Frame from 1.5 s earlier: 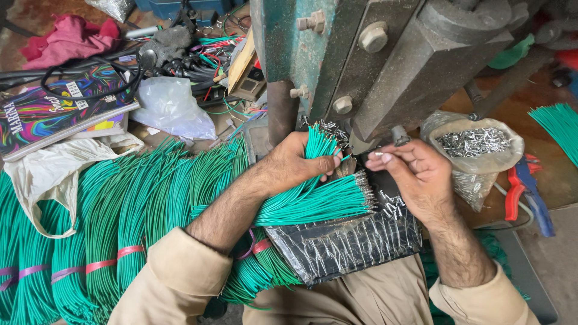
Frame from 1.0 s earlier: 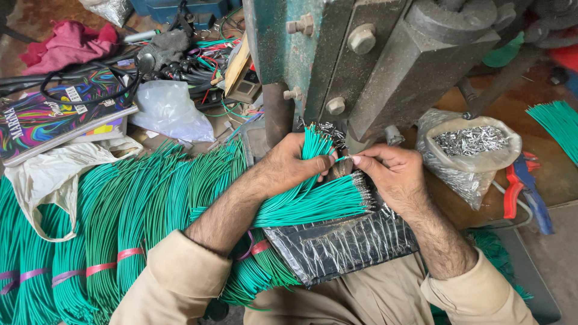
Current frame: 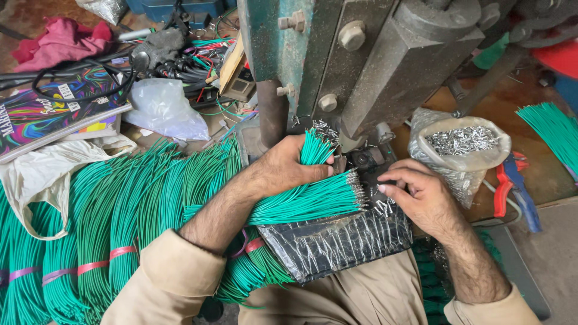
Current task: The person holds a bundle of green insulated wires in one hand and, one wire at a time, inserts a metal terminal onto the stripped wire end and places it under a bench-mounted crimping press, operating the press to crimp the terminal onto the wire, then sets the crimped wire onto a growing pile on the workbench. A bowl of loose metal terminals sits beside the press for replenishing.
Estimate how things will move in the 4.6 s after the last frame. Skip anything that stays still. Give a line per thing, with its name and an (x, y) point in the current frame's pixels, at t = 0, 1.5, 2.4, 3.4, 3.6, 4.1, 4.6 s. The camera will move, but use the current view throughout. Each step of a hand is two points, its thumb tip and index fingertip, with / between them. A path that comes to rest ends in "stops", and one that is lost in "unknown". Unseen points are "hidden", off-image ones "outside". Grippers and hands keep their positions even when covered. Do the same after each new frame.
left hand: (332, 174)/(330, 161) (325, 162)/(324, 164) (328, 168)/(328, 163) (325, 162)/(322, 168) stops
right hand: (384, 190)/(381, 179) (349, 160)/(347, 158) (378, 184)/(380, 182) (347, 161)/(344, 158) (346, 160)/(345, 158) (388, 185)/(381, 179) (387, 168)/(386, 163)

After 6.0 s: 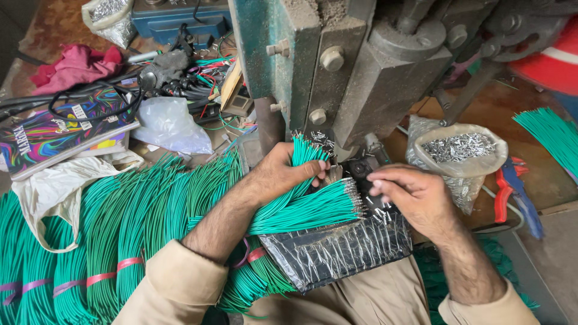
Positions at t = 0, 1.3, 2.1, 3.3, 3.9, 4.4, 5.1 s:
left hand: (323, 168)/(324, 172) (327, 171)/(324, 176) (331, 184)/(329, 172) (324, 171)/(322, 173) (332, 173)/(330, 175) (328, 171)/(325, 174) (325, 170)/(325, 172)
right hand: (378, 188)/(372, 179) (355, 166)/(353, 162) (373, 186)/(366, 178) (351, 167)/(349, 166) (377, 199)/(375, 190) (366, 169)/(361, 162) (348, 167)/(345, 165)

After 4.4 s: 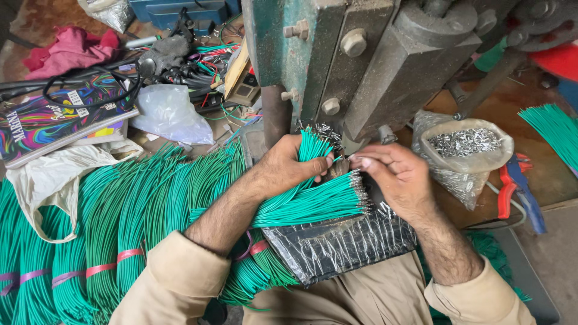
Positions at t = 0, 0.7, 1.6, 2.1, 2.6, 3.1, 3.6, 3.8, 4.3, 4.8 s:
single green wire: hidden hidden hidden (338, 159) (340, 160) (341, 176) hidden hidden hidden hidden
right hand: (369, 163)/(365, 156) (351, 161)/(348, 159) (394, 188)/(389, 179) (380, 168)/(377, 160) (356, 161)/(353, 158) (369, 177)/(362, 170) (381, 178)/(379, 172) (372, 164)/(368, 157) (353, 162)/(352, 160) (358, 158)/(356, 149)

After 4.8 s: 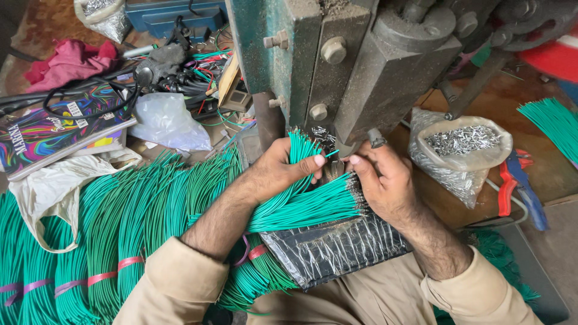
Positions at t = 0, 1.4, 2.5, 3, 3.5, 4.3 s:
right hand: (355, 160)/(352, 150) (350, 154)/(352, 148) (382, 201)/(380, 193) (365, 159)/(363, 154) (352, 163)/(349, 161) (373, 184)/(367, 177)

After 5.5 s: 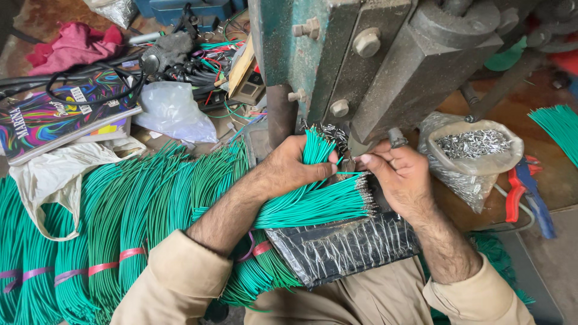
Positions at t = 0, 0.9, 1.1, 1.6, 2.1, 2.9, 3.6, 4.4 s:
pinch of metal terminals: hidden hidden hidden hidden hidden hidden (456, 148) (384, 202)
single green wire: hidden (340, 161) (346, 173) hidden hidden hidden hidden hidden
right hand: (364, 161)/(361, 156) (354, 162)/(350, 158) (376, 181)/(370, 172) (397, 206)/(397, 202) (361, 160)/(361, 156) (352, 162)/(348, 158) (453, 154)/(453, 143) (390, 204)/(383, 196)

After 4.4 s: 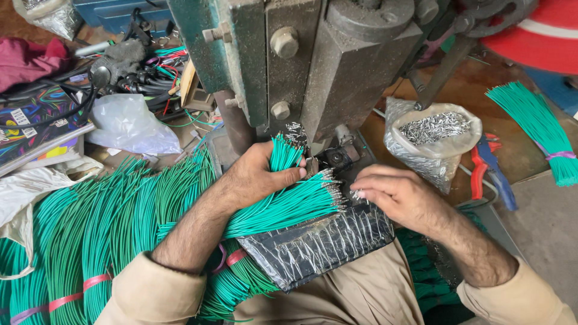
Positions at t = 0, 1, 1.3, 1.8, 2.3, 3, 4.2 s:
left hand: (304, 176)/(301, 166) (306, 172)/(303, 163) (301, 164)/(302, 162) (304, 164)/(301, 165) (304, 164)/(301, 164) (312, 175)/(309, 167) (306, 165)/(305, 165)
right hand: (365, 195)/(357, 188) (376, 170)/(371, 163) (369, 158)/(366, 154) (328, 157)/(326, 156) (325, 158)/(326, 159) (368, 170)/(363, 163) (335, 157)/(335, 153)

